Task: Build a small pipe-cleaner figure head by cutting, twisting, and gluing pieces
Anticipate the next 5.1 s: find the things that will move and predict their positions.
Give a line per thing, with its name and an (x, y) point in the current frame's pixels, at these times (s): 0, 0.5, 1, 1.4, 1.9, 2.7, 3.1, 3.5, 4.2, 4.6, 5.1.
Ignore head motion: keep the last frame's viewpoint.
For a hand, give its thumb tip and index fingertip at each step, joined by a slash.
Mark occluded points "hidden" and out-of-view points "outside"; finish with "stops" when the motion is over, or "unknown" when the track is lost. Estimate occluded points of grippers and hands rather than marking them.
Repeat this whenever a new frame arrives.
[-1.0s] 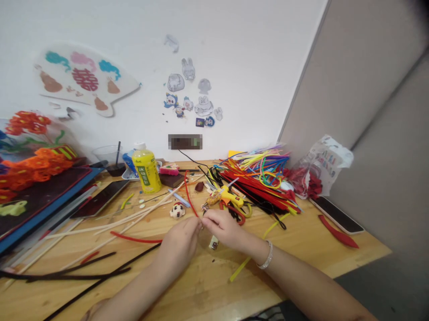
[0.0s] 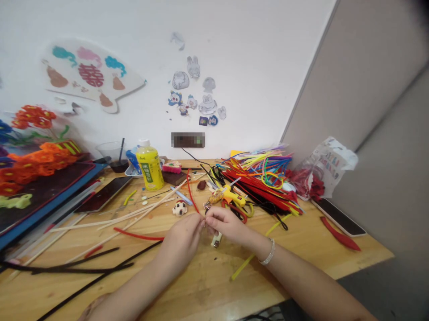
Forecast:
long red pipe cleaner: (153, 238) (155, 238) (154, 242) (156, 244) (148, 237) (145, 231) (147, 231) (148, 231) (148, 230) (142, 231) (143, 229)
white lighter: (217, 239) (217, 239) (217, 239) (217, 239) (216, 239) (218, 205) (214, 213) (215, 214) (213, 215) (218, 210) (217, 212)
left hand: (203, 223)/(204, 232) (203, 224)/(205, 231) (200, 223)/(202, 232) (201, 225)/(204, 234) (193, 213)/(199, 211) (191, 211)/(194, 206) (193, 214)/(196, 212) (195, 216)/(198, 212) (194, 217)/(198, 216) (195, 218)/(200, 215) (195, 219)/(200, 220)
right hand: (206, 220)/(209, 228) (205, 220)/(207, 228) (206, 221)/(207, 228) (206, 221)/(208, 229) (220, 245)/(210, 241) (213, 210)/(215, 207) (213, 211)/(218, 221) (214, 212)/(222, 220) (212, 214)/(221, 222) (217, 208)/(226, 216) (217, 211)/(227, 218)

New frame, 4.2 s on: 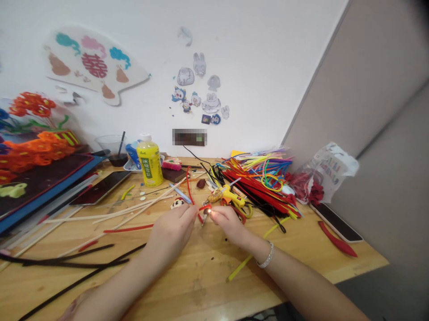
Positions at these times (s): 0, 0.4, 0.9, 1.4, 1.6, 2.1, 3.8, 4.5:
long red pipe cleaner: (145, 226) (139, 227) (141, 225) (142, 222) (140, 227) (140, 227) (131, 214) (133, 210)
white lighter: (212, 214) (218, 210) (217, 212) (216, 210) (215, 212) (213, 214) (206, 236) (206, 236)
yellow glue gun: (231, 195) (231, 195) (231, 195) (231, 195) (231, 195) (231, 195) (227, 194) (240, 183)
left hand: (193, 215)/(197, 215) (194, 217)/(199, 213) (195, 217)/(199, 218) (196, 217)/(198, 218) (194, 215)/(198, 212) (194, 216)/(197, 215) (190, 208)/(189, 207) (191, 206)/(185, 208)
right hand: (211, 213)/(220, 221) (217, 207)/(225, 216) (217, 210)/(227, 217) (217, 209)/(226, 216) (215, 210)/(223, 218) (213, 213)/(221, 221) (234, 199)/(234, 196) (233, 197)/(235, 192)

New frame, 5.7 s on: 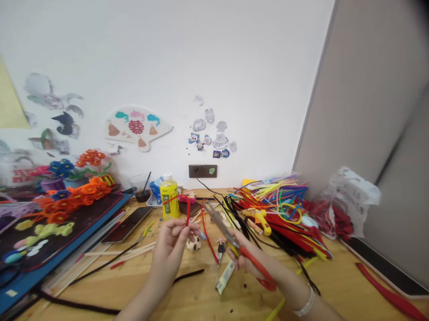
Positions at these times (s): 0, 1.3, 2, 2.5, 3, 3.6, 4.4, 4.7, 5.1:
long red pipe cleaner: (188, 210) (233, 226) (240, 241) (246, 252) (238, 236) hidden hidden hidden hidden
red-handled scissors: (236, 245) (232, 248) (229, 254) (226, 259) (226, 255) (236, 236) (229, 229) stops
pipe-cleaner figure head: (194, 243) (194, 243) (194, 243) (194, 243) (194, 243) (194, 243) (194, 243) (195, 241) (216, 244)
small red pipe-cleaner piece: hidden hidden hidden hidden (198, 229) (213, 240) (221, 250) (224, 246) (223, 247)
left hand: (187, 228)/(184, 227) (203, 230)/(201, 237) (195, 231)/(193, 237) (204, 237)/(206, 239) (204, 230)/(203, 243) (216, 243)/(213, 246) (214, 252)/(215, 250) (194, 248)/(198, 230) (214, 255)/(219, 236)
right hand: (231, 256)/(226, 241) (219, 267)/(222, 236) (219, 273)/(217, 239) (216, 279)/(214, 246) (215, 263)/(214, 255) (243, 244)/(240, 236) (224, 251)/(224, 257) (224, 247)/(225, 252) (225, 250)/(222, 251)

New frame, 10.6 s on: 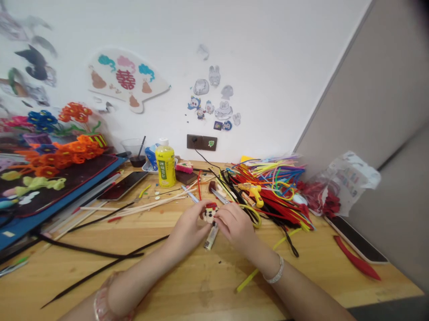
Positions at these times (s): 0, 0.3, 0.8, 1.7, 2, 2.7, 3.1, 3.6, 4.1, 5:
pipe-cleaner figure head: (209, 213) (199, 214) stops
yellow pipe cleaner: (257, 270) (257, 270) (257, 270) (257, 270) (276, 255) (253, 211) (230, 232) (237, 228) (235, 230) (232, 235)
left hand: (208, 223)/(214, 205) (198, 220)/(204, 209) (199, 212)/(200, 209) (195, 207)/(195, 212) (197, 206)/(198, 208) (200, 205)/(204, 211) (204, 211)/(207, 221) (208, 219)/(210, 228) (210, 220)/(212, 230) (213, 218)/(212, 231)
right hand: (218, 218)/(216, 219) (223, 208)/(222, 211) (209, 198)/(208, 201) (241, 237)/(237, 228) (244, 277)/(240, 278) (203, 210)/(202, 215) (208, 210)/(206, 211) (213, 215)/(211, 215) (214, 216)/(212, 221) (209, 215)/(211, 215)

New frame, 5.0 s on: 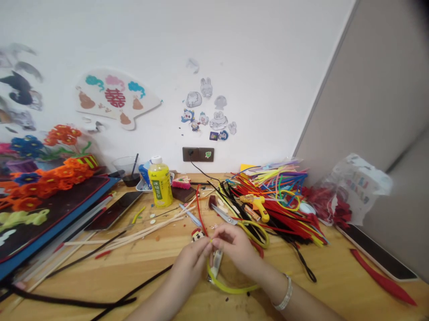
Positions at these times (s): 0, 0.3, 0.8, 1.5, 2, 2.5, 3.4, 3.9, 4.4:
yellow pipe cleaner: (240, 291) (245, 305) (244, 303) (243, 309) (244, 310) (244, 316) (246, 286) (242, 300) (242, 301)
left hand: (215, 245)/(216, 260) (218, 245)/(215, 259) (217, 245)/(212, 254) (218, 246)/(214, 255) (221, 246)/(216, 258) (223, 248)/(218, 259) (219, 242)/(216, 251) stops

